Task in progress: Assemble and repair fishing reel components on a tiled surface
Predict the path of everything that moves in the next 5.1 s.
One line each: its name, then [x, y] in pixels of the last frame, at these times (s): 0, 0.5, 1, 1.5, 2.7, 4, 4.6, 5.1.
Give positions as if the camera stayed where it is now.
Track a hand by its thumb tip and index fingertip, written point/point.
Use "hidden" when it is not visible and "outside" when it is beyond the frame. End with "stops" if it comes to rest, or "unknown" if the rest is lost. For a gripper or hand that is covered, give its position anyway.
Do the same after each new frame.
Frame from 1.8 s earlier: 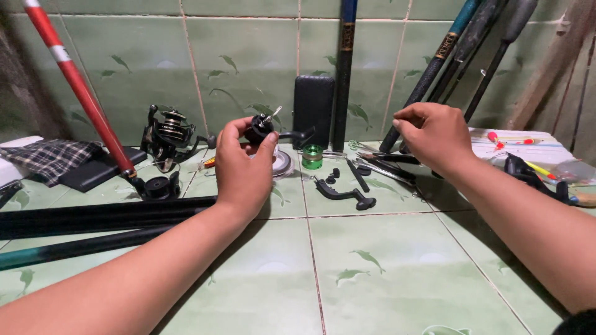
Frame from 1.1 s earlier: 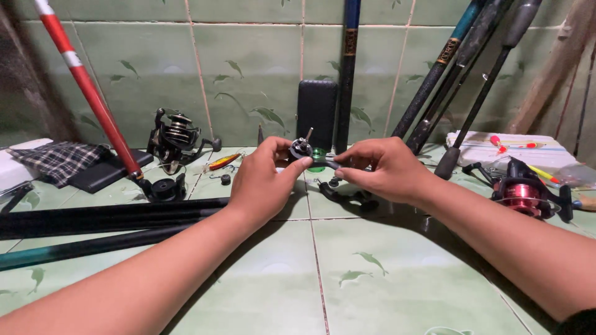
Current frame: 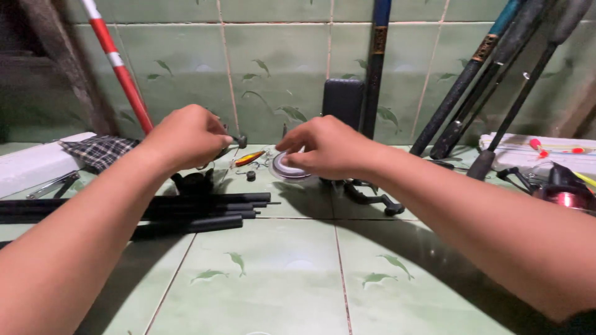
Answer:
black reel body with shaft: [332, 183] [332, 183] [332, 183] [304, 178] [304, 165] [287, 154] [293, 157] [294, 156]
black reel rotor with wire bail: [194, 183] [217, 185] [279, 156] [334, 140] [330, 141] [328, 129] [333, 120] [329, 126]
left hand: [223, 144]/[224, 144] [208, 167]/[199, 177] [260, 139]/[266, 140] [291, 192]/[305, 159] [301, 176]/[302, 157] [280, 133]/[288, 148] [288, 137]/[294, 152] [292, 146]/[296, 150]
right hand: [291, 164]/[283, 155] [233, 185]/[227, 178] [300, 157]/[293, 144] [353, 148]/[351, 133] [351, 144]/[349, 131] [349, 136]/[353, 125] [357, 127]/[353, 124] [350, 135]/[341, 133]

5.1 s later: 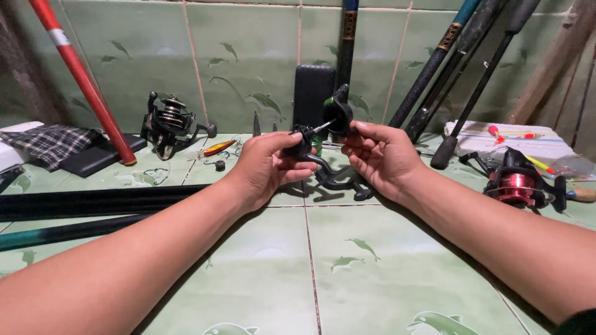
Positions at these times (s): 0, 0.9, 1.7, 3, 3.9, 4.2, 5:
black reel rotor with wire bail: [338, 114] [324, 130] [327, 143] [318, 130] [320, 132] [312, 128] [314, 135]
right hand: [359, 125]/[350, 123] [338, 144]/[338, 129] [328, 157]/[330, 122] [361, 118]/[342, 122] [357, 121]/[343, 133] [363, 117]/[341, 136] [338, 147]/[332, 142]

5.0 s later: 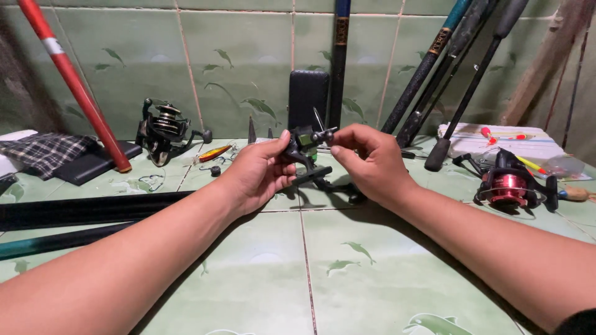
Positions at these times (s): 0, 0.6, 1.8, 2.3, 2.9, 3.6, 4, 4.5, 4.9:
black reel body with shaft: [294, 151] [296, 152] [298, 142] [334, 121] [337, 122] [337, 121] [330, 127] [321, 133] [321, 132]
black reel rotor with wire bail: [309, 139] [313, 137] [296, 121] [339, 100] [341, 101] [340, 101] [333, 107] [323, 111] [320, 106]
black reel crank handle: [337, 188] [337, 188] [337, 188] [343, 189] [343, 195] [289, 134] [286, 132] [295, 135] [298, 132]
left hand: [288, 130]/[295, 147] [290, 131]/[298, 145] [288, 135]/[292, 137] [327, 187]/[331, 177] [321, 189]/[335, 185] [293, 145]/[283, 125] [288, 141]/[290, 126] [289, 145]/[293, 130] [291, 139]/[295, 126]
right hand: [332, 150]/[327, 145] [350, 140]/[333, 139] [328, 142]/[329, 133] [357, 129]/[366, 126] [358, 128]/[364, 125] [357, 127]/[364, 124] [348, 131]/[354, 127] [340, 138]/[345, 134] [332, 143]/[336, 141]

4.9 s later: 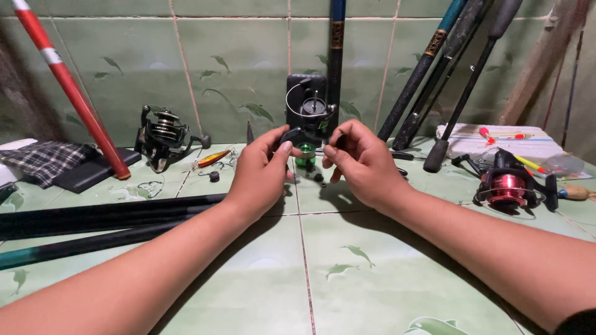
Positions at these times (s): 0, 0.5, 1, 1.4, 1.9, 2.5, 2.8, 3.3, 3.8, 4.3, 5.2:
black reel body with shaft: [315, 135] [317, 136] [316, 138] [322, 131] [320, 137] [326, 135] stops
black reel rotor with wire bail: [313, 110] [318, 113] [318, 116] [323, 108] [320, 117] [328, 114] stops
black reel crank handle: [292, 136] [294, 137] [295, 142] [294, 142] [294, 142] [309, 140] [298, 143] [299, 142] [299, 142] [301, 145] [314, 145]
left hand: [286, 143]/[289, 129] [293, 145]/[294, 133] [296, 154]/[293, 138] [275, 118]/[282, 140] [281, 122]/[283, 146] [312, 150]/[313, 160] [286, 154]/[276, 164] [285, 148]/[275, 159] [285, 147]/[274, 156] [288, 155]/[277, 164] [317, 162]/[310, 176]
right hand: [326, 145]/[330, 144] [340, 134]/[340, 155] [337, 142]/[343, 160] [342, 134]/[346, 152] [344, 133]/[351, 153] [354, 123]/[357, 146] [361, 120]/[363, 142] [361, 120]/[364, 142] [361, 119]/[364, 141] [363, 119]/[364, 142] [359, 122]/[361, 146]

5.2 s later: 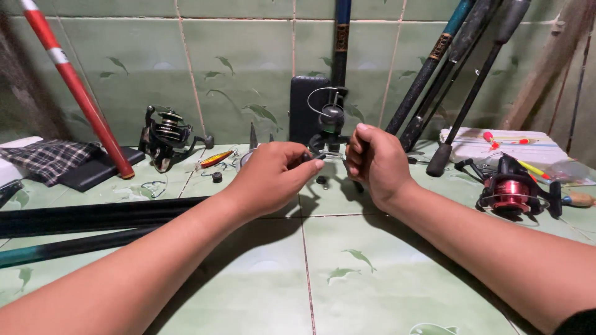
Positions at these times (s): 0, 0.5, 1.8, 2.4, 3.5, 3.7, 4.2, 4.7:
black reel body with shaft: [329, 137] [327, 136] [326, 135] [325, 136] [325, 136] [320, 135] [321, 139] [317, 140]
black reel crank handle: [313, 147] [314, 143] [301, 132] [308, 155] [296, 147] [297, 128] [283, 147] [281, 138]
left hand: [316, 165]/[308, 179] [324, 162]/[312, 172] [308, 139]/[291, 138] [305, 176]/[299, 199] [282, 168]/[281, 176] [290, 116]/[293, 133] [259, 155]/[268, 154] [258, 136]/[268, 135]

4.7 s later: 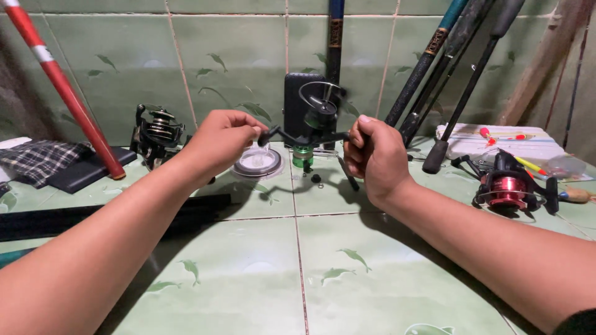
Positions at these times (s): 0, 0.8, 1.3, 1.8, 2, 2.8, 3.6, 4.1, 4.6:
black reel body with shaft: [319, 136] [308, 143] [307, 144] [302, 141] [298, 146] [287, 145] [292, 151] [277, 135] [274, 135]
black reel rotor with wire bail: [321, 114] [310, 121] [306, 123] [304, 120] [298, 124] [293, 124] [308, 139] [294, 129] [290, 127]
black reel crank handle: [281, 134] [305, 165] [302, 170] [295, 173] [291, 182] [282, 185] [320, 172] [307, 160] [306, 159]
left hand: [258, 132]/[269, 131] [295, 140]/[299, 128] [303, 143]/[309, 130] [285, 133]/[297, 129] [281, 128]/[294, 130] [301, 144]/[293, 139] [311, 168]/[299, 141] [301, 151]/[282, 124] [297, 144]/[278, 124]
right hand: [360, 116]/[361, 142] [353, 123]/[354, 149] [345, 125]/[345, 150] [346, 124]/[347, 151] [343, 127]/[345, 155] [325, 133]/[323, 142] [334, 128]/[324, 89] [314, 147]/[310, 137] [339, 125]/[325, 127]

